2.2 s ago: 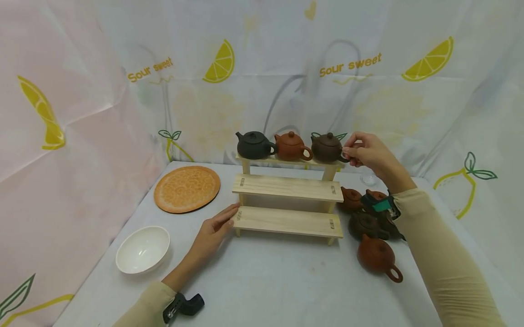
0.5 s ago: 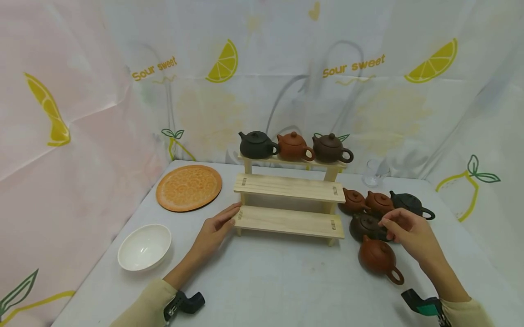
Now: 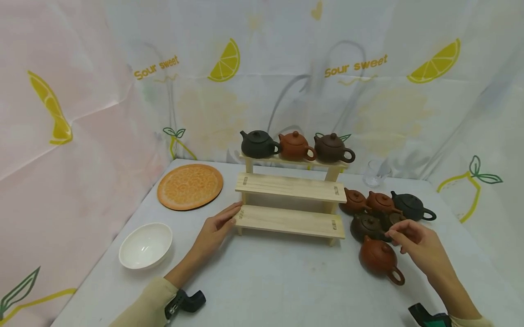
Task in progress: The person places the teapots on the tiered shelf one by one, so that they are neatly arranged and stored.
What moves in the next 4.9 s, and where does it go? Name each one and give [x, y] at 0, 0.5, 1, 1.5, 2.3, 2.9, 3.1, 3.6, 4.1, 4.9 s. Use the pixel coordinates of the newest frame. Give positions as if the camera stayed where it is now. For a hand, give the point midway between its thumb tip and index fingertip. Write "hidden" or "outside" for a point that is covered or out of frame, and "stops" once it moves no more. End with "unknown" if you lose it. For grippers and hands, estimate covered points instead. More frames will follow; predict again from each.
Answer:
round red clay teapot: [378, 256] [378, 256] [380, 256] [381, 256] [381, 256] [377, 247] [373, 240] [356, 214] [342, 199] [309, 179]
right hand: [386, 232] [394, 253] [398, 269] [402, 267] [401, 263] [398, 256] [394, 248] [378, 221] [363, 204] [328, 182]

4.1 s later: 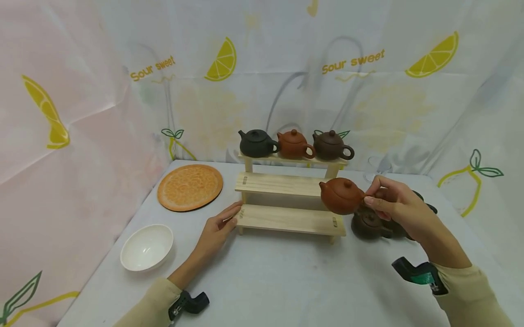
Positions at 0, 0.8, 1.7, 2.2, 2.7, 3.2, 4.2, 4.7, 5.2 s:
round red clay teapot: [341, 196] [308, 177] [276, 175] [263, 175] [256, 175] stops
right hand: [363, 201] [327, 180] [292, 176] [278, 176] [268, 177] [266, 177] [290, 183] [322, 196] [344, 201]

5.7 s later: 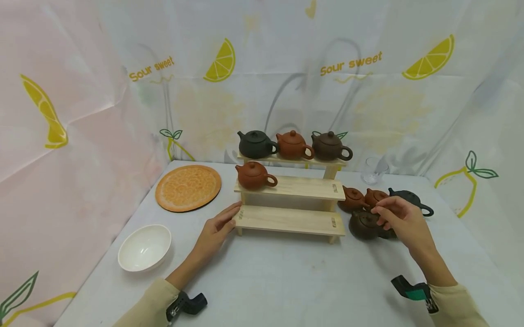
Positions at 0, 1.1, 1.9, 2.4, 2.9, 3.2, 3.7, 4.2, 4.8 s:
brown teapot with round handle: [395, 223] [395, 223] [394, 223] [396, 222] [398, 218] [399, 212] [382, 197] [366, 188] [350, 181]
right hand: [373, 208] [413, 226] [406, 232] [410, 230] [413, 227] [414, 221] [400, 204] [384, 195] [367, 186]

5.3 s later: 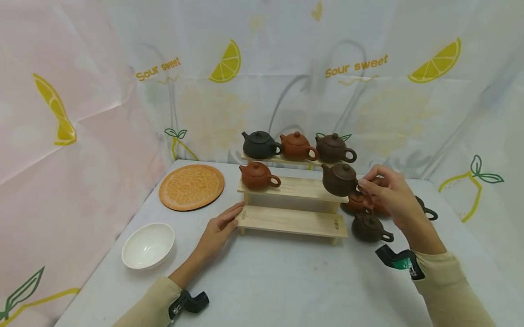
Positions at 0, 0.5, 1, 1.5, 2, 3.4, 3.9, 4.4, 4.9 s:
brown teapot with round handle: [340, 180] [323, 179] [311, 180] [300, 180] [295, 179] stops
right hand: [356, 183] [339, 181] [325, 181] [312, 182] [306, 182] [375, 210] [386, 229] [381, 235] [387, 229]

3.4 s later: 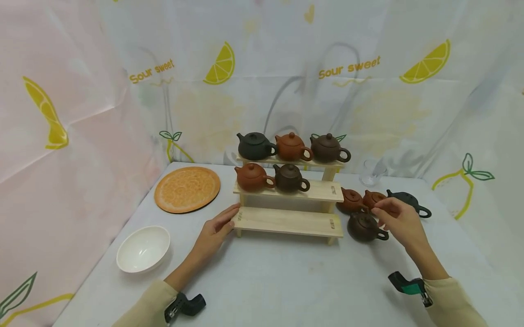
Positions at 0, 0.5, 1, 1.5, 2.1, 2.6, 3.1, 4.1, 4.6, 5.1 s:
brown teapot with angular handle: [363, 227] [363, 227] [363, 227] [366, 221] [370, 209] [366, 201] [361, 195] [346, 185] [336, 181] [326, 181]
right hand: [370, 209] [381, 228] [377, 234] [382, 228] [386, 216] [383, 207] [381, 200] [364, 189] [353, 184] [341, 184]

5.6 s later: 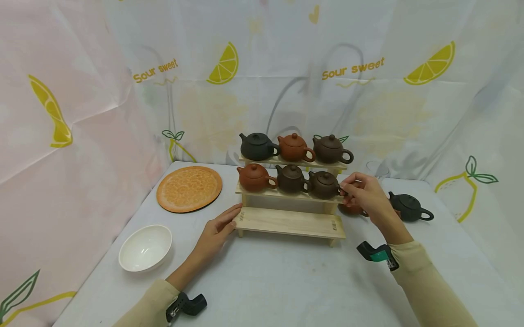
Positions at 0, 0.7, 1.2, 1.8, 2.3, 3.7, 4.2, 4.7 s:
right hand: [337, 186] [348, 181] [377, 188] [408, 194] [423, 206] unknown

